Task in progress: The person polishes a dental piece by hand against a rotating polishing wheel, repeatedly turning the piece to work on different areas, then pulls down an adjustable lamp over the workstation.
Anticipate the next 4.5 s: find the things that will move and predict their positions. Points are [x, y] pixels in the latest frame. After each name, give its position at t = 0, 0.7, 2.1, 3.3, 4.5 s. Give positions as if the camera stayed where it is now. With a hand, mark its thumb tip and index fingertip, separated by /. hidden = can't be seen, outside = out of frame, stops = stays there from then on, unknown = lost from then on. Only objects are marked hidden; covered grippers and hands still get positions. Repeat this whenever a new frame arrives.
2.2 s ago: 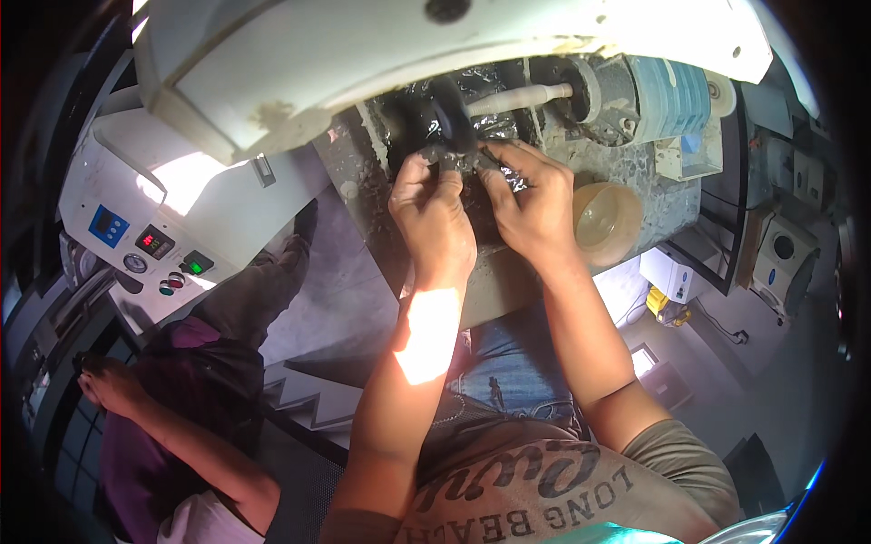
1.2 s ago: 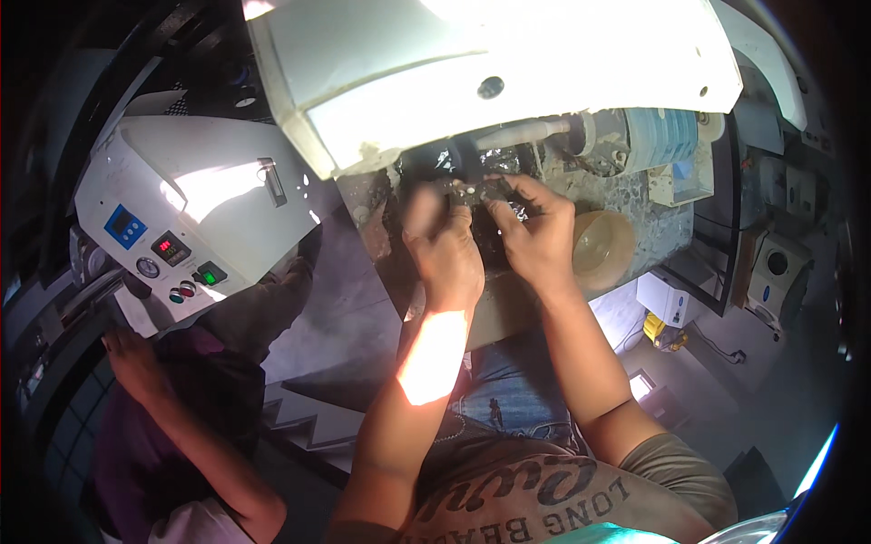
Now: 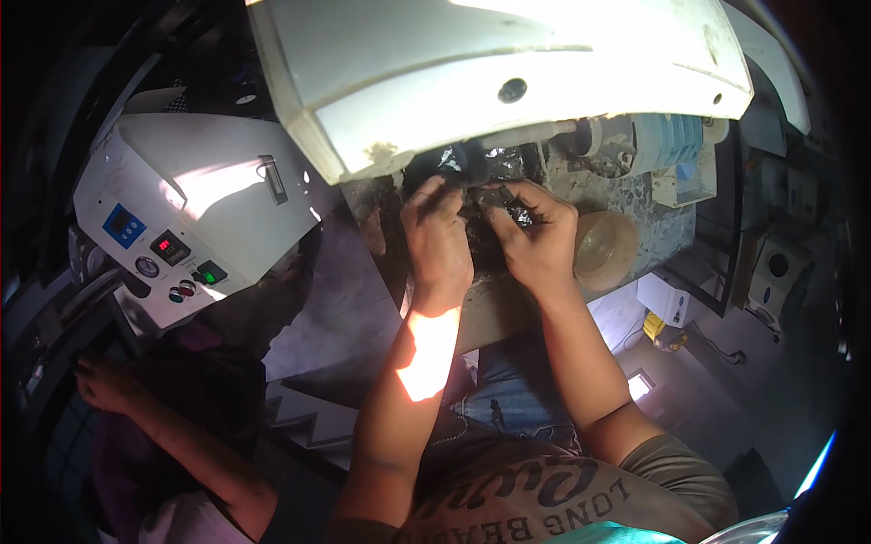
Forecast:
small dental piece coated in gray paste: [476, 196] [470, 193] [474, 192] [472, 189] [423, 215]
left hand: [456, 186]/[466, 176] [455, 188]/[463, 177] [469, 198]/[462, 182] [462, 192]/[460, 178] [427, 218]/[427, 204]
right hand: [493, 203]/[491, 188] [491, 202]/[487, 185] [503, 195]/[498, 177] [502, 195]/[498, 179] [474, 272]/[482, 246]

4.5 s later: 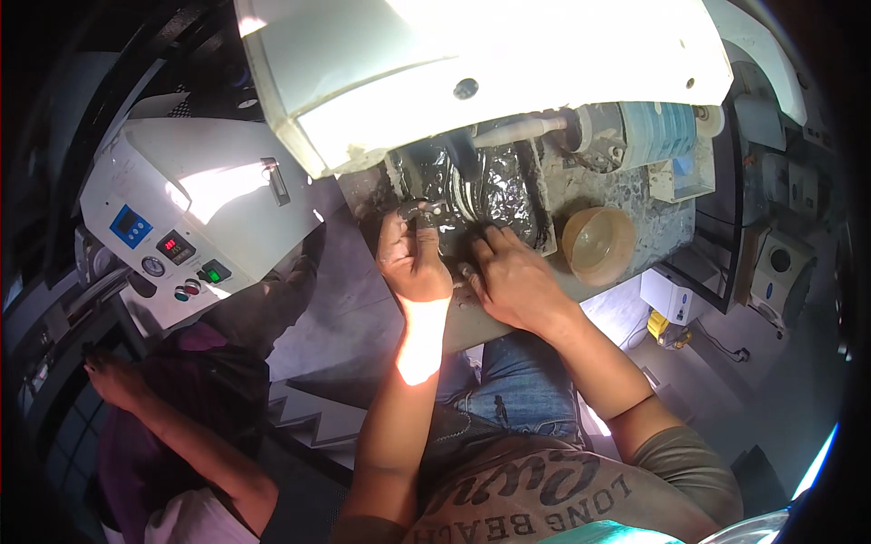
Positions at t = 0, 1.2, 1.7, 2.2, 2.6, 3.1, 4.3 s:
small dental piece coated in gray paste: [421, 214] [462, 192] [467, 190] [467, 193] [466, 194] [461, 189] [440, 222]
left hand: [425, 216]/[425, 203] [457, 196]/[451, 192] [461, 197]/[459, 193] [462, 197]/[459, 192] [459, 200]/[460, 194] [456, 192]/[458, 188] [441, 226]/[439, 217]
right hand: [472, 268]/[481, 243] [493, 197]/[488, 176] [498, 194]/[494, 176] [499, 194]/[494, 176] [499, 197]/[494, 178] [498, 195]/[492, 175] [460, 271]/[461, 253]

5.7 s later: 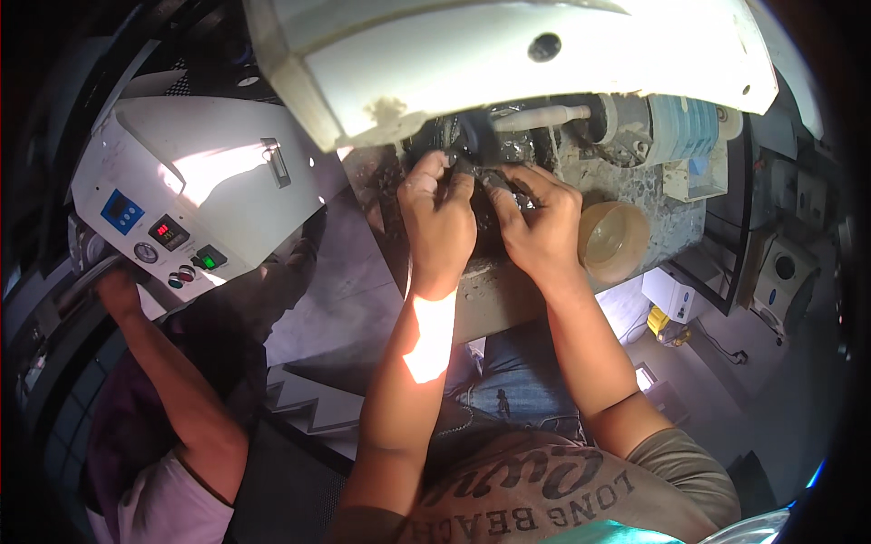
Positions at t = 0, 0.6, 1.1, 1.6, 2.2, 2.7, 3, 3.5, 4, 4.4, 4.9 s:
small dental piece coated in gray paste: [471, 170] [476, 174] [486, 177] [488, 177] [481, 179] [471, 174] [466, 169] [467, 171] [474, 175] stops
left hand: [464, 171]/[466, 175] [473, 177]/[475, 168] [483, 183]/[478, 171] [481, 181]/[475, 175] [475, 179]/[468, 172] [467, 174]/[468, 164] [463, 169]/[468, 156] [463, 167]/[469, 165] [470, 178]/[465, 166] [485, 183]/[475, 167] [482, 181]/[474, 165]
right hand: [499, 184]/[499, 170] [512, 183]/[505, 166] [524, 183]/[517, 160] [518, 180]/[515, 162] [517, 187]/[510, 165] [506, 185]/[501, 166] [498, 188]/[495, 168] [497, 187]/[496, 169] [511, 188]/[504, 167] stops

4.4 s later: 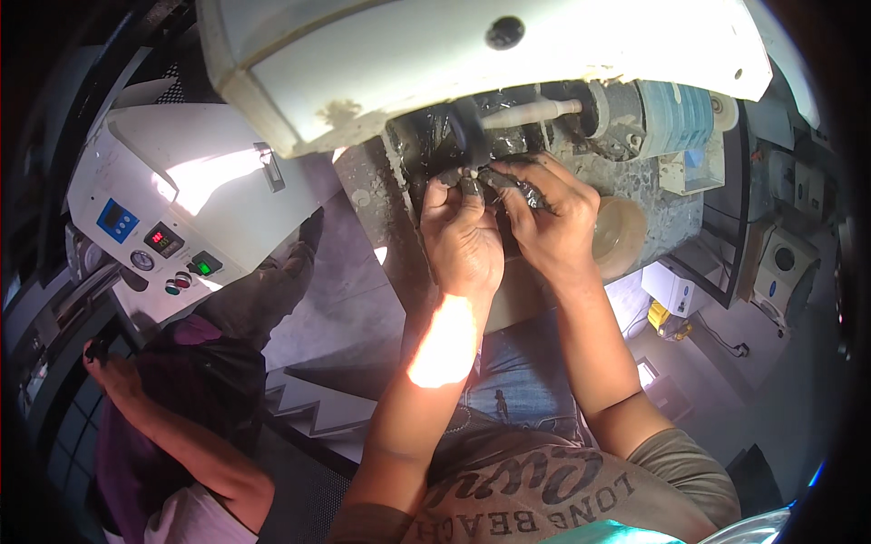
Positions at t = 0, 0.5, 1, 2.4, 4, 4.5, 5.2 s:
left hand: [478, 180]/[468, 164] [476, 178]/[467, 162] [475, 178]/[462, 161] [471, 174]/[461, 162] [466, 171]/[468, 159] [459, 171]/[459, 160] [470, 185]/[457, 177]

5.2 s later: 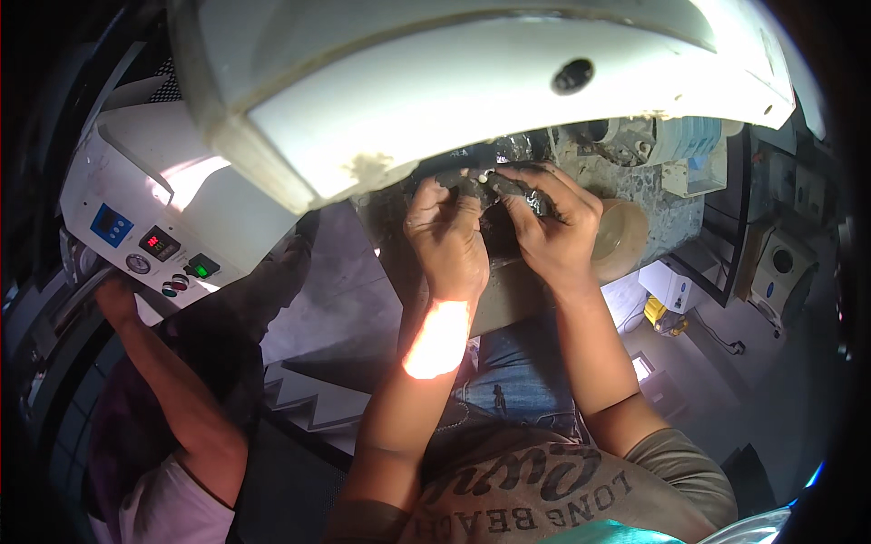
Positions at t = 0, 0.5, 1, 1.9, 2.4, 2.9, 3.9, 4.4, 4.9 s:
small dental piece coated in gray paste: [475, 180] [478, 181] [470, 180] [477, 175] [471, 171] [470, 173] [472, 182] [465, 175] [449, 221]
left hand: [474, 186]/[461, 178] [473, 187]/[468, 167] [462, 182]/[461, 164] [470, 183]/[470, 164] [467, 169]/[460, 158] [471, 177]/[464, 163] [466, 184]/[461, 171] [459, 181]/[453, 163] [453, 223]/[444, 209]
right hand: [516, 190]/[509, 167] [516, 186]/[508, 164] [508, 186]/[503, 167] [515, 182]/[507, 160] [509, 182]/[502, 162] [509, 179]/[506, 161] [509, 196]/[503, 173] [506, 183]/[500, 166] [464, 245]/[463, 213]

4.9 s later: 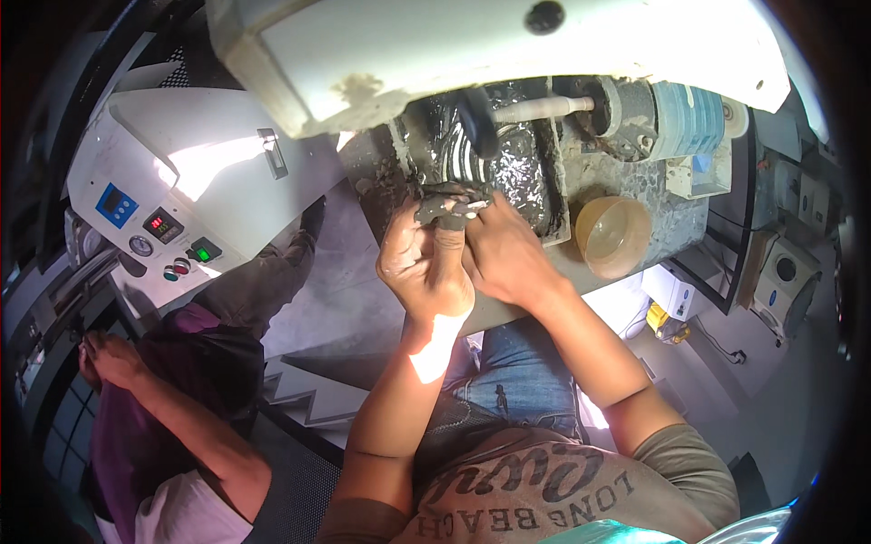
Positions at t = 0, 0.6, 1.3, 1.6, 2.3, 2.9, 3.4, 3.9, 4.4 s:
small dental piece coated in gray paste: [450, 209] [476, 178] [474, 160] [473, 159] [477, 168] [476, 165] [459, 210] [458, 212] [462, 201]
left hand: [455, 211]/[446, 197] [471, 190]/[468, 171] [472, 165]/[470, 149] [473, 158]/[470, 147] [480, 168]/[471, 156] [473, 166]/[470, 157] [458, 220]/[452, 198] [461, 220]/[453, 202] [466, 203]/[463, 191]
right hand: [466, 239]/[466, 207] [520, 210]/[505, 169] [511, 170]/[503, 149] [511, 170]/[503, 151] [516, 180]/[508, 159] [517, 179]/[509, 159] [439, 198]/[444, 128] [475, 275]/[476, 240] [567, 237]/[532, 190]

